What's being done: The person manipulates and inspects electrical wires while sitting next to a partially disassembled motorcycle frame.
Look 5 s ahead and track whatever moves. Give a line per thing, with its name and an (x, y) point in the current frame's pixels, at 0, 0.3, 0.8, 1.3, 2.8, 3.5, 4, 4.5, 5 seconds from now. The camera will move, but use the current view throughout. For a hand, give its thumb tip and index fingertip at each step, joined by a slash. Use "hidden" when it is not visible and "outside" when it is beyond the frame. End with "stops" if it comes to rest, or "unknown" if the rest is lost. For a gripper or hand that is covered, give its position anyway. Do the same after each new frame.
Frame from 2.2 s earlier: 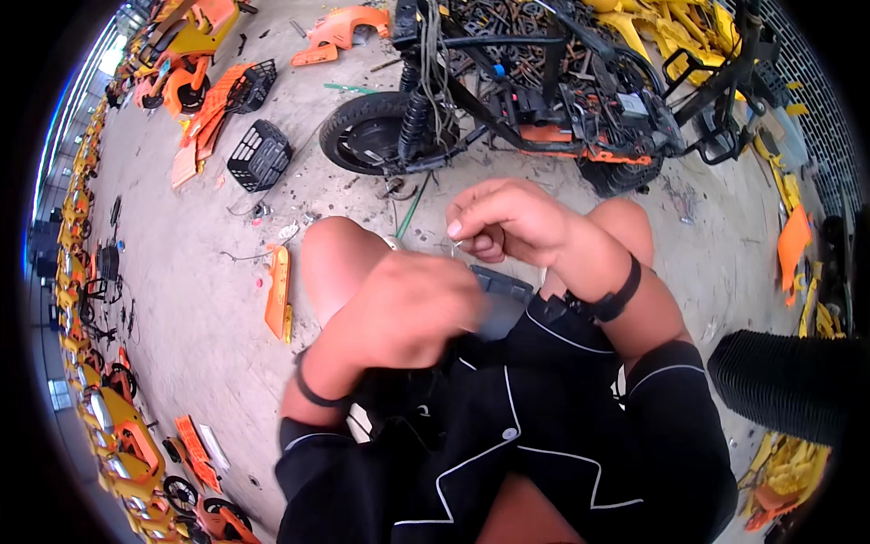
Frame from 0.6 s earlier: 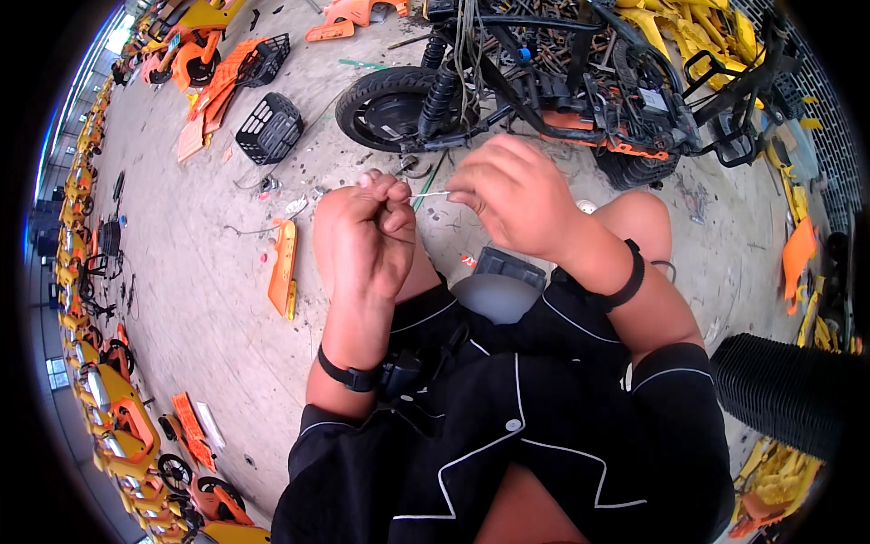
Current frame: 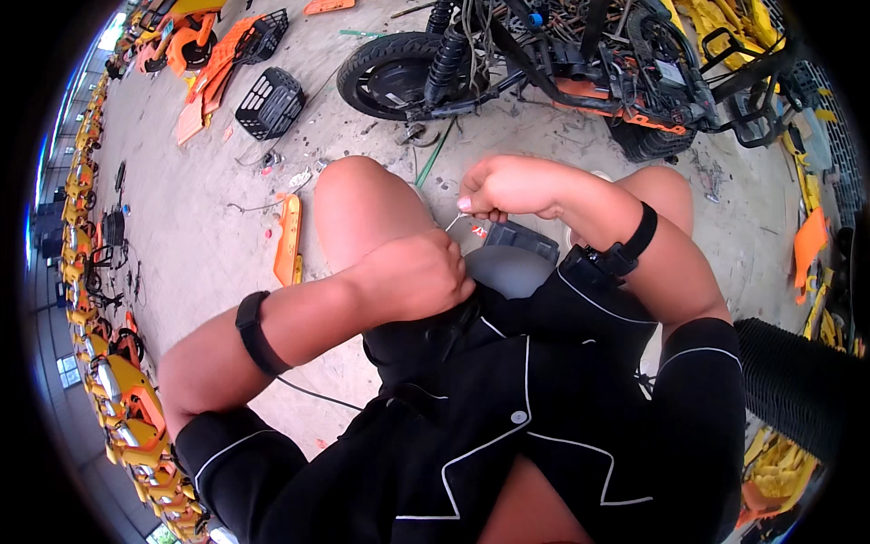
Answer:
short thin white wire: (453, 222) (443, 205) (424, 172) (427, 183) (476, 201) (437, 183) (465, 211) (454, 243) (424, 189)
left hand: (438, 286)/(444, 277) (455, 230)/(450, 234) (381, 143)/(400, 151) (362, 144)/(385, 154) (478, 274)/(476, 265) (373, 143)/(396, 157) (456, 282)/(464, 280) (434, 312)/(433, 301) (340, 139)/(360, 148)
right hand: (458, 208)/(470, 218) (474, 173)/(479, 191) (486, 178)/(468, 149) (487, 171)/(489, 142) (476, 179)/(493, 199) (483, 197)/(467, 168) (472, 190)/(478, 209) (458, 226)/(479, 232) (480, 160)/(463, 137)

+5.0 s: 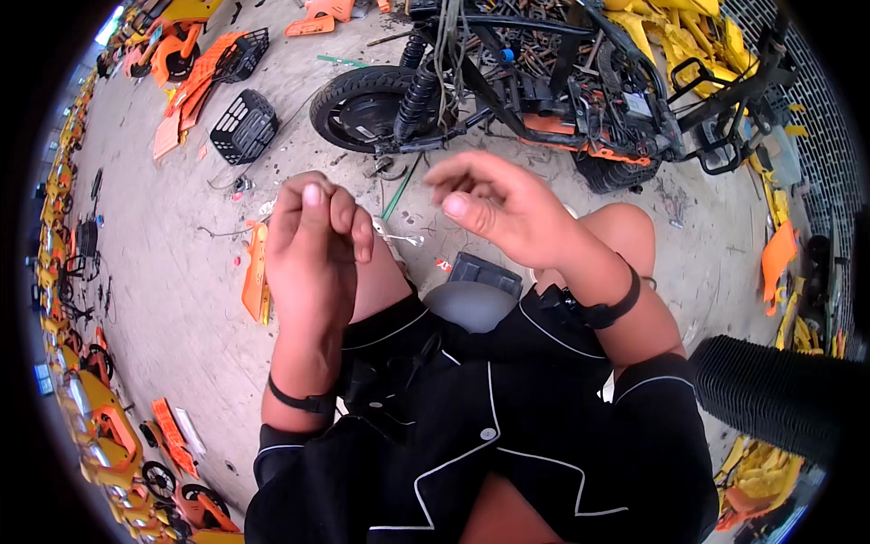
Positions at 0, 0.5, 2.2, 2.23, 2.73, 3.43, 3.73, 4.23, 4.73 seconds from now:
short thin white wire: (391, 237) (394, 238) (450, 300) (451, 297) (433, 222) (408, 111) (419, 106) hidden hidden
left hand: (313, 185)/(332, 195) (364, 207)/(366, 209) (421, 380)/(439, 371) (426, 387)/(442, 377) (457, 309)/(458, 303) (362, 81)/(381, 93) (364, 82)/(379, 90) (515, 190)/(532, 185) (434, 72)/(449, 81)
right hand: (446, 210)/(430, 185) (453, 246)/(420, 243) (460, 256)/(469, 266) (454, 263)/(465, 272) (443, 234)/(453, 243) (473, 160)/(462, 121) (473, 124)/(477, 130) (525, 150)/(550, 174) (535, 143)/(515, 113)

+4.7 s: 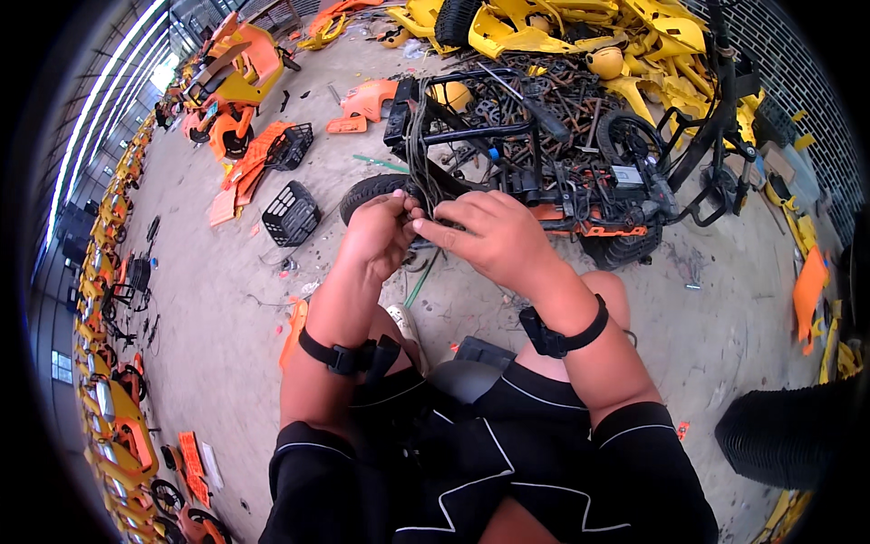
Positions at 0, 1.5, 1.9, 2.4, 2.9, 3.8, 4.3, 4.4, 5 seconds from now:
short thin white wire: hidden (397, 226) (420, 226) (410, 206) (396, 220) (410, 216) (402, 215) (401, 214) (391, 213)
left hand: (399, 190)/(409, 196) (388, 194)/(399, 201) (403, 197)/(412, 205) (379, 186)/(389, 189) (377, 188)/(390, 200) (389, 191)/(396, 199) (369, 228)/(374, 237) (398, 280)/(395, 286) (359, 181)/(370, 189)
right hand: (457, 239)/(429, 220) (449, 210)/(450, 204) (431, 246)/(420, 228) (441, 218)/(443, 227) (418, 234)/(432, 248) (423, 225)/(418, 210) (426, 237)/(448, 250) (418, 267)/(441, 275) (424, 215)/(423, 213)

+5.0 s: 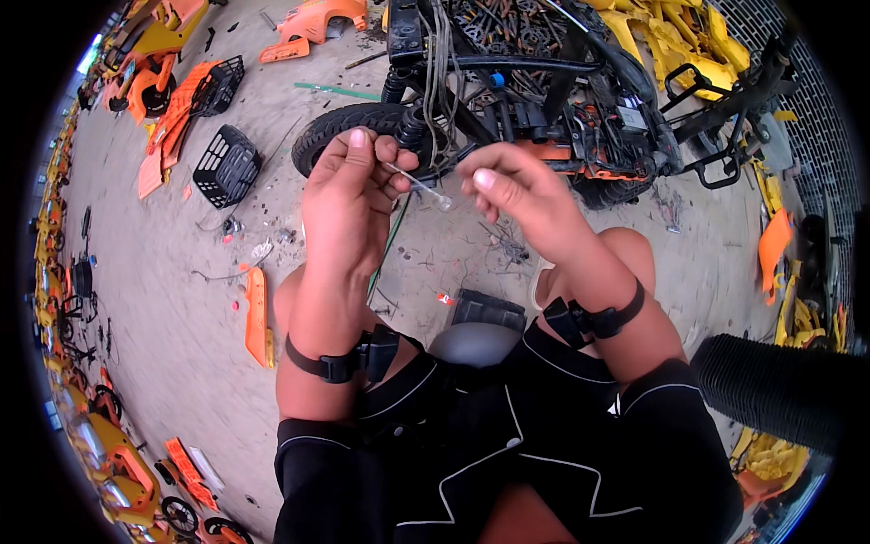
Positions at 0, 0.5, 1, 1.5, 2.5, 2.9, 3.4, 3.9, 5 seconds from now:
short thin white wire: (416, 182) (423, 178) (494, 288) (483, 298) (475, 221) (477, 215) (477, 215) (486, 213) (485, 209)
left hand: (354, 131)/(375, 143) (366, 144)/(384, 148) (490, 367)/(484, 363) (514, 351)/(513, 346) (458, 217)/(485, 241) (450, 224)/(468, 212) (446, 225)/(465, 207) (463, 219)/(477, 212) (455, 219)/(475, 210)
right hand: (475, 187)/(463, 179) (458, 205)/(464, 184) (485, 270)/(492, 285) (473, 291)/(481, 291) (495, 216)/(485, 207) (487, 215)/(488, 210) (489, 208)/(487, 220) (496, 223)/(495, 206) (492, 219)/(499, 199)

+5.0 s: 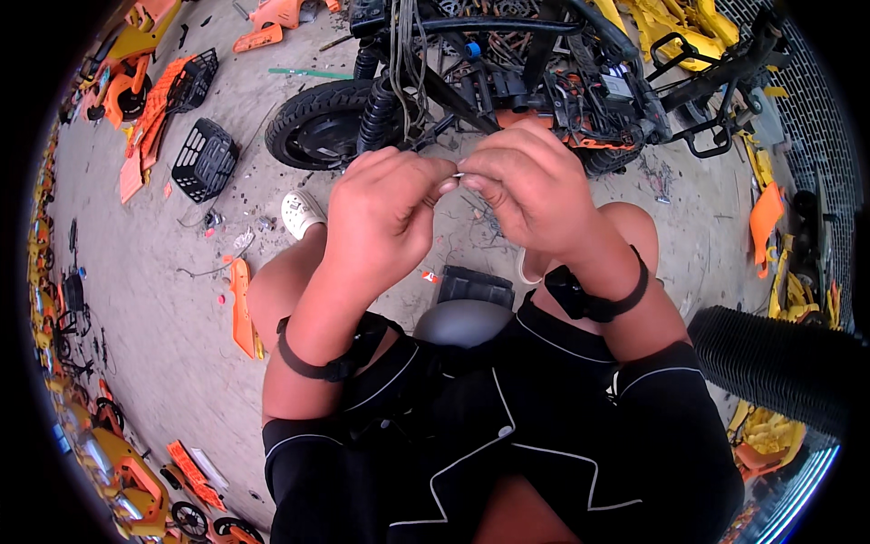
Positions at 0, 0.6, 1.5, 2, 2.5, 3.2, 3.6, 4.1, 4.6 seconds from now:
short thin white wire: (458, 175) (452, 175) (447, 176) (450, 175) (449, 176) (455, 143) (442, 143) hidden hidden
left hand: (427, 189)/(447, 177) (431, 185)/(442, 178) (414, 190)/(434, 176) (414, 192)/(439, 175) (413, 191)/(431, 181) (425, 167)/(422, 137) (405, 154)/(399, 140) (367, 163)/(376, 137) (444, 160)/(447, 142)
right hand: (466, 186)/(472, 163) (467, 193)/(466, 164) (466, 192)/(463, 163) (458, 174)/(466, 187) (457, 187)/(463, 171) (505, 133)/(499, 153) (490, 144)/(487, 157) (554, 212)/(557, 197) (638, 379)/(632, 385)

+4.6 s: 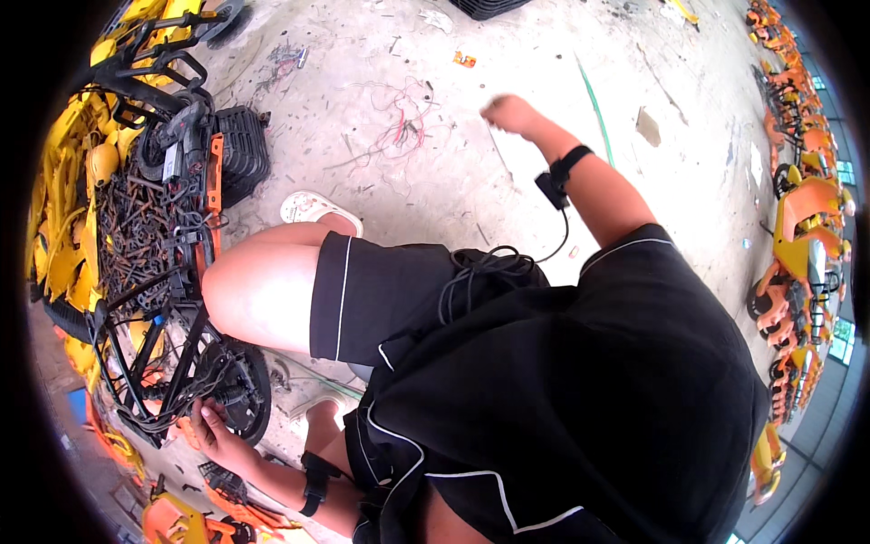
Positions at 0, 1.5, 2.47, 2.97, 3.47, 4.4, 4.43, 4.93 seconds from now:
left hand: (204, 410)/(198, 399) (245, 423)/(245, 420) (214, 398)/(205, 389) (200, 387)/(193, 378) (199, 377)/(192, 367) (220, 373)/(215, 362) (222, 373)/(217, 363) (241, 379)/(236, 372)
right hand: (477, 114)/(487, 121) (435, 164)/(442, 158) outside/(427, 6) outside unknown

